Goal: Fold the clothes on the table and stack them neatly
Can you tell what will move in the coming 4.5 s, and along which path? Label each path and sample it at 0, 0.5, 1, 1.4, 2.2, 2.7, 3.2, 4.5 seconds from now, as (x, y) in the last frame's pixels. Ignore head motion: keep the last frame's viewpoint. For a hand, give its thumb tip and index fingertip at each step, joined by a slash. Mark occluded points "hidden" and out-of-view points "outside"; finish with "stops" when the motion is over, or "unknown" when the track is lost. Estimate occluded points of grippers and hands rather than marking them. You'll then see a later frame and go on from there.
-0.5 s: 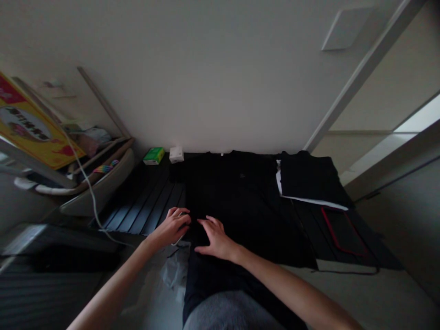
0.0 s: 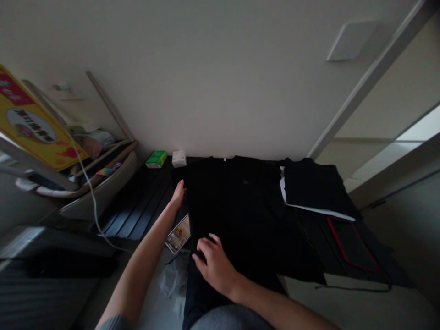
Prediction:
black T-shirt: (232, 213) (236, 211) (249, 209) (248, 206) (242, 207) (233, 200) (225, 203) (225, 218)
left hand: (183, 181)/(185, 181) (182, 166)/(184, 165) (238, 181)/(241, 175) (225, 181)/(223, 174) (220, 177)/(214, 169) (221, 180)/(224, 172) (216, 179)/(217, 171) (194, 261)/(212, 247)
right hand: (195, 255)/(195, 256) (212, 258)/(210, 258) (229, 265)/(228, 249) (222, 248)/(222, 226) (263, 176)/(272, 171) (243, 166)/(250, 159) (221, 181)/(220, 173) (263, 269)/(237, 248)

